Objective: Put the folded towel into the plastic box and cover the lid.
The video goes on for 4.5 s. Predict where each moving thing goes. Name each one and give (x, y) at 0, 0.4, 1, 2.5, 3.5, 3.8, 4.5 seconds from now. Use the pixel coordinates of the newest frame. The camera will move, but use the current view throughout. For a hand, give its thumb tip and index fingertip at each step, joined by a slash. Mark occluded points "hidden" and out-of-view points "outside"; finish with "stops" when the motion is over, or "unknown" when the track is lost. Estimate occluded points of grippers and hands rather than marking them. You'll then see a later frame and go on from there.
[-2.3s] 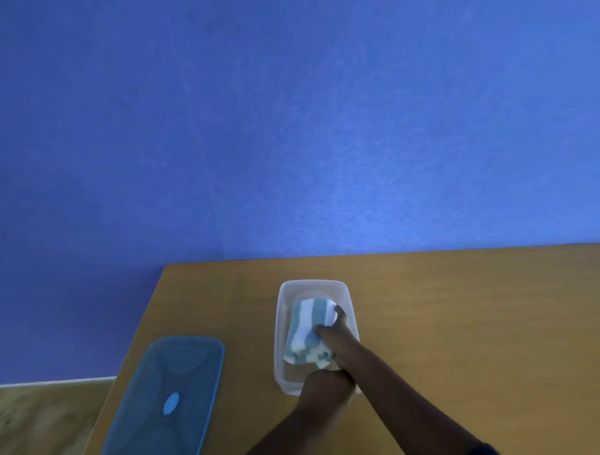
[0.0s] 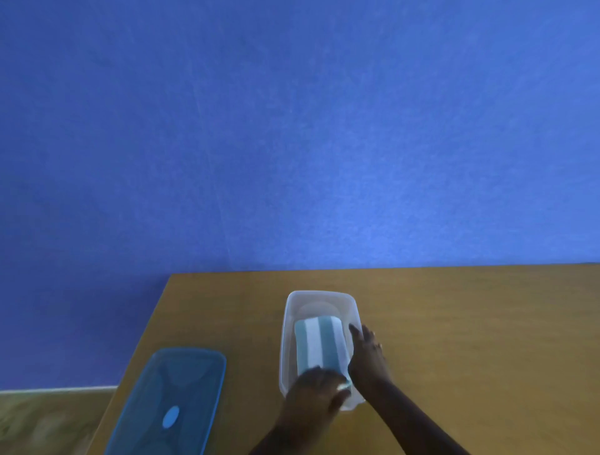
translucent blue lid: (171, 414) (171, 414) (221, 286) (325, 333) (324, 343) stops
left hand: (346, 389)/(344, 384) (240, 430)/(209, 403) (218, 319)/(212, 320) (285, 326)/(282, 312) (286, 335)/(284, 325) stops
right hand: (362, 357)/(353, 320) (358, 356)/(352, 322) (338, 319)/(346, 295) (339, 320)/(358, 300) (340, 328)/(356, 309) stops

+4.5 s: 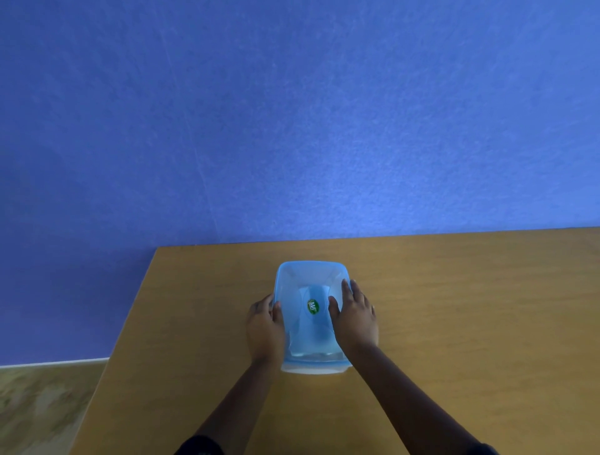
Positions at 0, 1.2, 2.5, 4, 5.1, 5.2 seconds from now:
folded blue and white striped towel: (315, 322) (315, 322) (315, 322) (315, 322) (250, 299) (236, 298)
translucent blue lid: (313, 310) (313, 311) (314, 311) (310, 307) (247, 286) (231, 286)
clear plastic box: (314, 320) (314, 320) (314, 320) (311, 318) (247, 303) (231, 302)
left hand: (274, 305)/(271, 298) (275, 303)/(273, 316) (296, 304)/(290, 278) (272, 330)/(273, 343) (224, 313)/(224, 317) (208, 312)/(209, 318)
right hand: (332, 296)/(346, 278) (334, 298)/(346, 279) (322, 299)/(332, 276) (346, 316)/(350, 325) (315, 360)/(319, 328) (314, 369)/(319, 329)

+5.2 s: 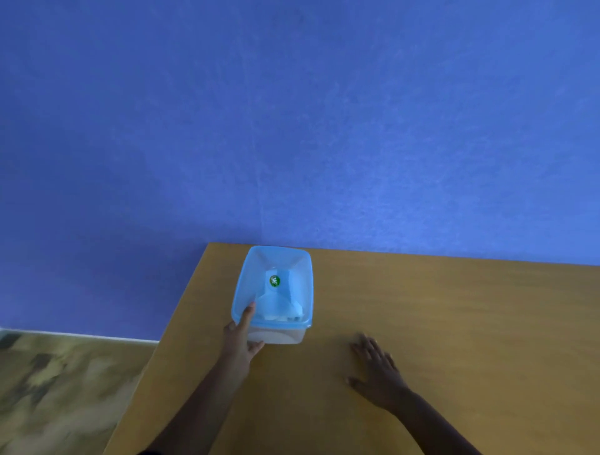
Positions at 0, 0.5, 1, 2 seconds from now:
folded blue and white striped towel: (278, 295) (247, 277) (240, 279) (230, 260)
translucent blue lid: (275, 283) (241, 268) (234, 271) (223, 253)
clear plastic box: (275, 297) (241, 281) (234, 282) (224, 263)
left hand: (253, 305)/(251, 311) (217, 285)/(216, 297) (233, 293)/(238, 310) (224, 274)/(234, 288)

